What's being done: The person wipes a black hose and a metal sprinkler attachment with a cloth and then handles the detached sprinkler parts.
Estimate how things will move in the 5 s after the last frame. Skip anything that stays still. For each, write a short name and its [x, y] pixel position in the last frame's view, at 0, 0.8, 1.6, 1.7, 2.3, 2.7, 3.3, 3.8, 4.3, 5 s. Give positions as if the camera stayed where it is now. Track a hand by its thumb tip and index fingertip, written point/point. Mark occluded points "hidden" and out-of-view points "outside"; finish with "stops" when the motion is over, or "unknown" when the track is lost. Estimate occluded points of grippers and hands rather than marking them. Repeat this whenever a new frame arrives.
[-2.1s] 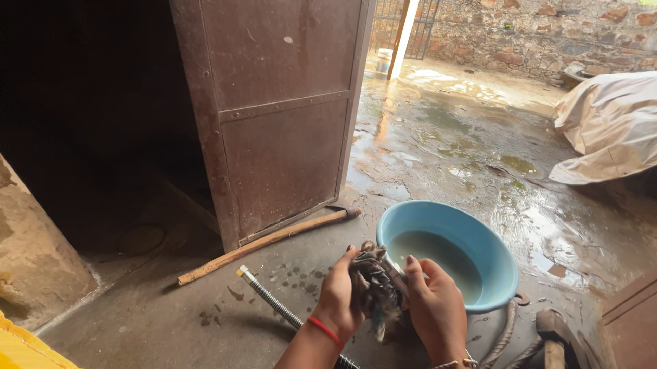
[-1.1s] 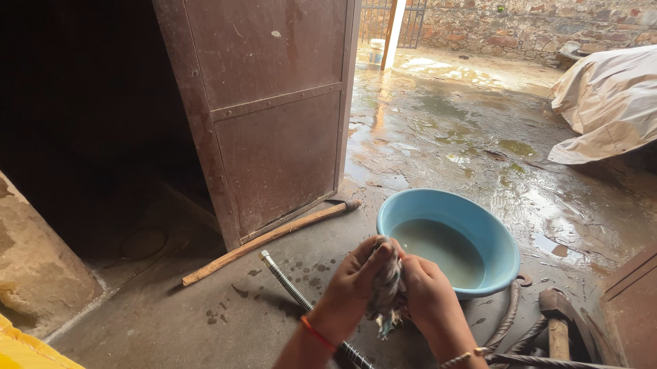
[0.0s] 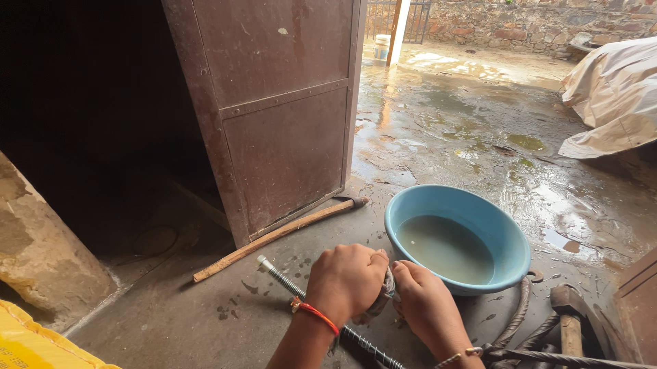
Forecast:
gray patterned cloth rag: [383, 292] [398, 267] [382, 284] [378, 280] [346, 259] [353, 262] [326, 264] [316, 260] [353, 251] [347, 264]
black spring-wrapped hose with metal ends: [361, 341] [332, 303] [338, 311] [337, 310] [375, 361] [367, 339] [369, 340] [365, 334] [374, 343] [364, 331]
left hand: [383, 249]/[377, 273] [410, 267]/[407, 249] [387, 279]/[410, 270] [383, 273]/[403, 263] [337, 241]/[338, 238] [341, 228]/[357, 247] [290, 244]/[313, 246] [274, 246]/[296, 244] [360, 241]/[367, 243] [357, 247]/[359, 272]
right hand: [398, 265]/[394, 282] [430, 252]/[423, 246] [393, 247]/[391, 246] [391, 249]/[390, 247] [369, 263]/[368, 250] [353, 287]/[357, 280] [357, 282]/[362, 276] [360, 275]/[371, 254] [369, 274]/[373, 266] [370, 281]/[374, 271]

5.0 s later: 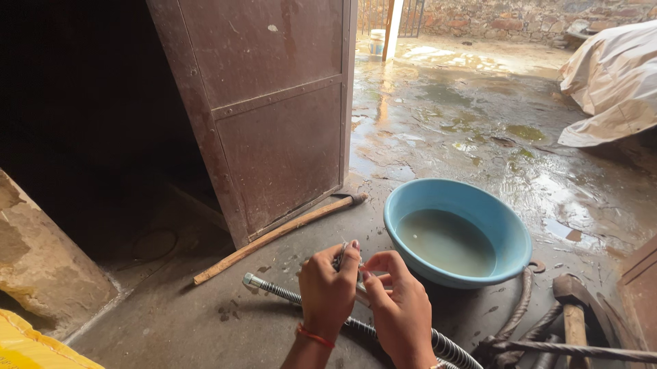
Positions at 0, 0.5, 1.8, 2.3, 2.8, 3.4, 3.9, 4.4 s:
gray patterned cloth rag: [343, 259] [352, 258] [362, 276] [377, 261] [355, 265] [379, 274] [393, 260] [344, 280]
black spring-wrapped hose with metal ends: [361, 327] [375, 336] [454, 344] [399, 363] [451, 354] [418, 348] [334, 279] [365, 319]
left hand: [352, 242]/[355, 268] [331, 243]/[340, 243] [344, 243]/[369, 254] [367, 251]/[385, 237] [335, 242]/[362, 247] [358, 250]/[377, 237] [394, 256]/[384, 228] [343, 240]/[350, 250]
right hand: [367, 276]/[370, 266] [363, 282]/[377, 247] [360, 277]/[378, 257] [385, 259]/[394, 246] [354, 279]/[373, 252] [382, 266]/[394, 241] [405, 257]/[401, 254] [357, 288]/[360, 282]

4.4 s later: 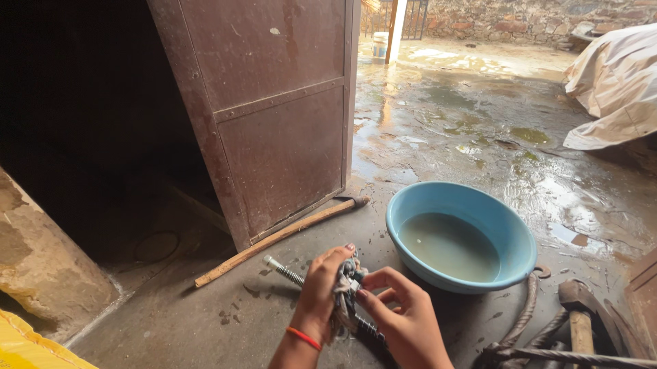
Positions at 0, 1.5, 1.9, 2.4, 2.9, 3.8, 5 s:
gray patterned cloth rag: [346, 287] [395, 266] [357, 260] [295, 255] [325, 256] [359, 268] [374, 280]
black spring-wrapped hose with metal ends: [368, 328] [341, 297] [319, 257] [328, 294] [351, 295] [374, 315] [373, 257]
left hand: [345, 246]/[352, 256] [402, 269]/[396, 253] [354, 246]/[360, 245] [276, 248]/[300, 247] [311, 252]/[327, 249] [343, 246]/[347, 253] [384, 269]/[362, 262]
right hand: [360, 296]/[362, 289] [412, 272]/[419, 249] [372, 286]/[370, 248] [344, 301]/[351, 335] [363, 293]/[361, 329] [383, 292]/[369, 327] [401, 299]/[391, 316]

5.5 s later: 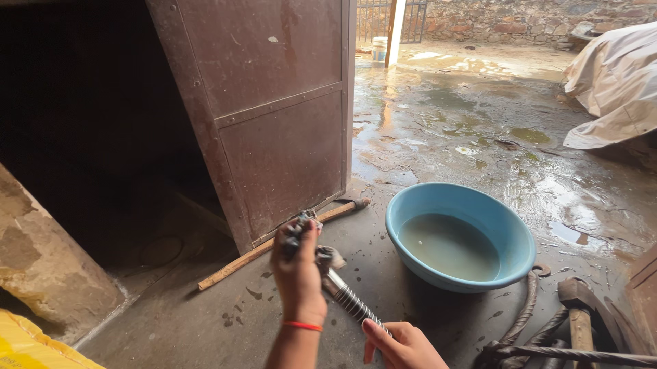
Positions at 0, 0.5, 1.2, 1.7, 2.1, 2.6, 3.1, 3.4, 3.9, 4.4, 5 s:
gray patterned cloth rag: [306, 238] [300, 266] [413, 283] [402, 274] [318, 247] [357, 275] [396, 291] [376, 292] [362, 264] [392, 285] [413, 329]
black spring-wrapped hose with metal ends: [357, 307] [360, 313] [422, 252] [409, 251] [360, 308] [375, 317] [390, 301] [394, 285] [395, 264] [406, 267] [405, 273]
left hand: [311, 224]/[311, 225] [279, 237]/[299, 250] [422, 280]/[422, 271] [413, 275]/[410, 269] [306, 245]/[327, 242] [337, 269]/[361, 265] [389, 298]/[394, 287] [383, 291]/[405, 284] [327, 244]/[357, 234] [379, 277]/[399, 269] [405, 301]/[421, 300]
right hand: [368, 322]/[374, 360] [373, 325]/[378, 356] [433, 285]/[429, 300] [420, 289]/[417, 287] [359, 322]/[367, 324] [375, 329]/[388, 331] [387, 307]/[411, 273] [391, 293]/[397, 272] [397, 274]/[401, 252] [410, 279]/[405, 249] [410, 277]/[402, 262]

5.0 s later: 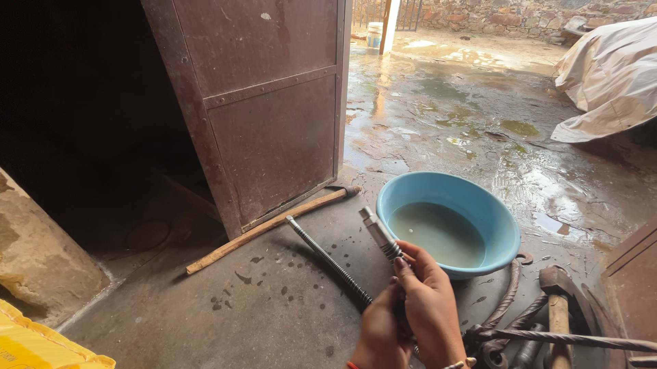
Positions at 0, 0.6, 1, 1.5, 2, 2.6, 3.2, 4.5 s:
gray patterned cloth rag: [400, 311] [347, 256] [373, 273] [378, 284] [385, 298] [389, 257] [424, 297] [420, 270]
black spring-wrapped hose with metal ends: [394, 255] [385, 260] [391, 267] [385, 265] [395, 263] [400, 242] [452, 266] [354, 327]
left hand: [393, 284]/[409, 282] [319, 235]/[339, 231] [357, 263]/[378, 255] [401, 297]/[423, 293] [380, 271]/[377, 238] [389, 262]/[387, 240] [439, 321]/[420, 286] [408, 271]/[434, 266]
right hand: [398, 259]/[392, 245] [387, 269]/[386, 248] [388, 269]/[383, 247] [390, 271]/[385, 258] [396, 268]/[408, 246] [406, 269]/[404, 252] [443, 268]/[428, 270] [432, 262]/[429, 235]

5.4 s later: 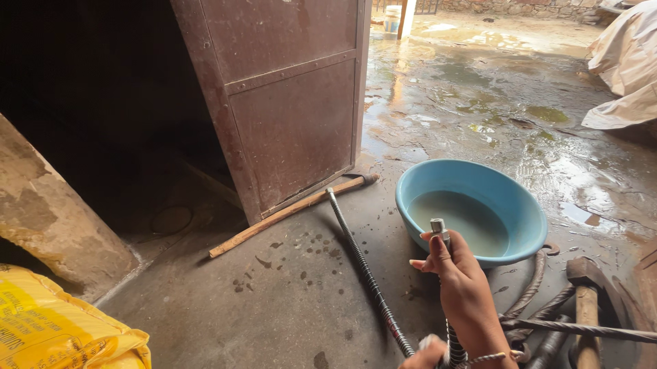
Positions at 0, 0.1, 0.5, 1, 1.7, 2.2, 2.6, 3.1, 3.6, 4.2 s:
gray patterned cloth rag: [430, 343] [415, 355] [409, 345] [431, 285] [426, 335] [429, 277] [431, 274] [454, 272] [388, 344] [426, 305]
black spring-wrapped hose with metal ends: [454, 340] [449, 342] [443, 319] [463, 293] [455, 307] [451, 227] [461, 294] [469, 228] [434, 281] [416, 256]
left hand: [450, 353]/[438, 338] [446, 356]/[434, 344] [429, 354]/[418, 356] [482, 326]/[440, 279] [439, 345]/[424, 321] [469, 298]/[458, 277] [408, 254]/[429, 255] [436, 293]/[445, 276] [398, 337]/[388, 316] [454, 308]/[416, 285]
right hand: [438, 237]/[421, 239] [436, 237]/[419, 239] [464, 231]/[443, 226] [491, 243]/[469, 238] [479, 243]/[452, 232] [441, 239]/[427, 239] [464, 233]/[439, 230] [485, 236]/[450, 223] [476, 210]/[448, 203] [421, 238]/[398, 233]

